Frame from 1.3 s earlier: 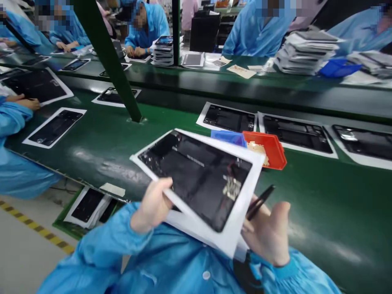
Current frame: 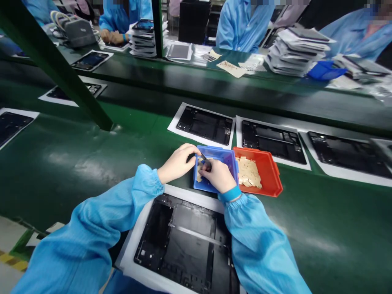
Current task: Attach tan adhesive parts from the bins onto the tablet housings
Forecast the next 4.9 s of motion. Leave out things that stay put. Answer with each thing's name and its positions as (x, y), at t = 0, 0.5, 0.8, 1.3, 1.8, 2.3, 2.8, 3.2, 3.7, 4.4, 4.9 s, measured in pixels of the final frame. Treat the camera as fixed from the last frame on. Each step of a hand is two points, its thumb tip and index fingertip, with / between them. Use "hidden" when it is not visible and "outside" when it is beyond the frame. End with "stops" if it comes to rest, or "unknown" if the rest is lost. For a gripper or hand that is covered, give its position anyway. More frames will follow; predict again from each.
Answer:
black tweezers: (205, 163) (244, 164) (265, 173) (281, 182) (293, 198) (298, 209) (379, 255) (326, 285) outside (270, 252) (199, 207)
small tan-backed adhesive part: (200, 159) (221, 165) (234, 172) (252, 175) (263, 190) (274, 201) (308, 226) (260, 265) (223, 222) (209, 217) (177, 201)
left hand: (194, 157)/(201, 156) (219, 167)/(219, 169) (228, 171)/(228, 174) (247, 177)/(245, 176) (261, 189)/(267, 192) (269, 197)/(271, 202) (253, 169)/(251, 171) (252, 252)/(242, 255) (211, 213)/(210, 222) (187, 189)/(176, 199) (166, 203)/(168, 200)
right hand: (202, 171)/(205, 170) (223, 162)/(223, 164) (246, 165)/(237, 168) (260, 178)/(253, 175) (269, 192)/(264, 194) (281, 203)/(276, 206) (328, 232)/(337, 215) (273, 256)/(283, 224) (260, 255)/(259, 235) (247, 234)/(238, 224) (186, 198)/(186, 198)

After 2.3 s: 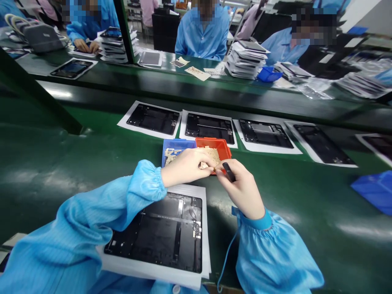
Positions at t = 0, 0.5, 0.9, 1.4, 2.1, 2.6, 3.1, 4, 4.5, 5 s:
black tweezers: (228, 171) (268, 189) (225, 207) (206, 212) (190, 193) (164, 187) (159, 187) (160, 188) (160, 188) (163, 188)
black tablet housing on white sheet: (158, 231) (158, 231) (158, 231) (158, 231) (158, 231) (158, 220) (158, 217) (159, 218) (160, 220) (161, 221)
small tan-backed adhesive part: (214, 169) (234, 182) (191, 208) (164, 183) (158, 184) (145, 186) stops
left hand: (212, 167)/(214, 171) (207, 150)/(207, 153) (185, 201)/(182, 206) (156, 179)/(156, 186) (144, 168)/(138, 180) (136, 191)/(140, 189) (127, 188)/(132, 188) (128, 186)/(132, 186) (129, 192)/(136, 186) (133, 198)/(139, 185)
right hand: (219, 169)/(216, 173) (244, 182)/(250, 170) (201, 201)/(207, 177) (187, 199)/(187, 185) (180, 187)/(175, 182) (153, 182)/(153, 183) (148, 182)/(150, 188) (146, 184)/(149, 189) (146, 184)/(149, 188) (149, 184)/(152, 187)

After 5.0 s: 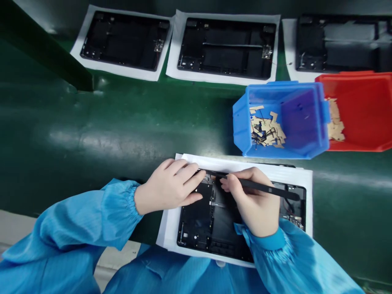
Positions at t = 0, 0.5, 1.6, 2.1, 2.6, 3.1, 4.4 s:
black tweezers: (257, 186) (257, 187) (234, 202) (208, 198) (204, 196) (262, 223) hidden
black tablet housing on white sheet: (239, 217) (239, 216) (239, 220) (239, 220) (240, 221) (242, 228) hidden
left hand: (199, 192)/(203, 173) (205, 201)/(203, 173) (199, 198)/(208, 173) (192, 189)/(204, 176) (191, 181)/(203, 173) (194, 187)/(204, 178) unknown
right hand: (224, 174)/(228, 179) (226, 174)/(229, 180) (220, 190)/(225, 191) (200, 193)/(210, 184) (198, 189)/(210, 188) (259, 208)/(253, 199) unknown

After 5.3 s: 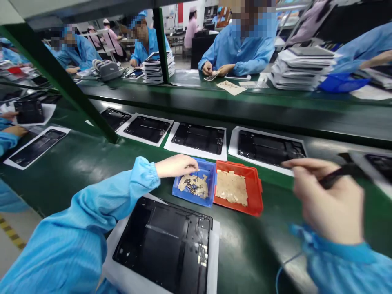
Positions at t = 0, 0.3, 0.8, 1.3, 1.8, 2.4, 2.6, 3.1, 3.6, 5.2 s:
black tweezers: hidden (228, 195) (237, 199) (255, 192) (255, 181) (263, 192) (259, 193) (270, 214) outside outside
small tan-backed adhesive part: (201, 171) (206, 177) (214, 186) (228, 184) (233, 182) (236, 187) (235, 187) (241, 200) (268, 263) (135, 237)
left hand: (195, 171)/(196, 173) (201, 176)/(207, 168) (208, 186)/(217, 163) (226, 185)/(226, 183) (226, 182)/(229, 180) (232, 187)/(235, 186) (232, 186)/(234, 187) (236, 199)/(238, 200) (229, 177)/(228, 179) (121, 233)/(116, 242)

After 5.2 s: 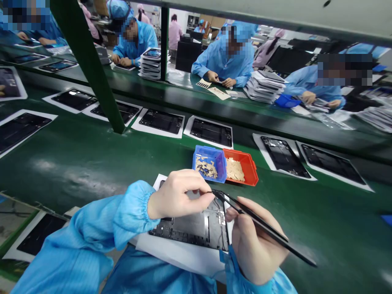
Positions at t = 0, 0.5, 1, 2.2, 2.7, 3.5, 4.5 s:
black tweezers: (266, 228) (256, 217) (246, 207) (192, 185) (192, 185) (191, 186) hidden
small tan-backed adhesive part: (217, 194) (212, 195) (206, 192) (176, 184) (174, 185) (173, 184) hidden
left hand: (212, 191)/(206, 199) (205, 191)/(202, 200) (201, 190)/(199, 197) (162, 183)/(163, 184) (163, 183)/(163, 185) (164, 186)/(169, 183) (164, 189)/(174, 183)

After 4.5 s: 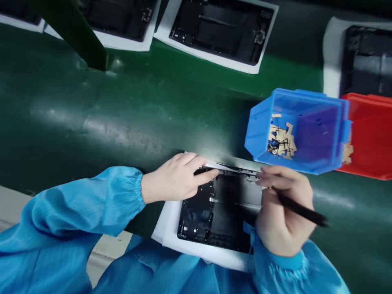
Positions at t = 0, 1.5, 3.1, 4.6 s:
black tweezers: hidden (318, 203) hidden (311, 129)
black tablet housing on white sheet: (230, 211) (247, 225) outside (328, 26)
black tablet housing on white sheet: hidden outside (376, 48) (242, 213)
left hand: (196, 179)/(213, 169) (245, 181)/(241, 180) outside (238, 242)/(235, 237)

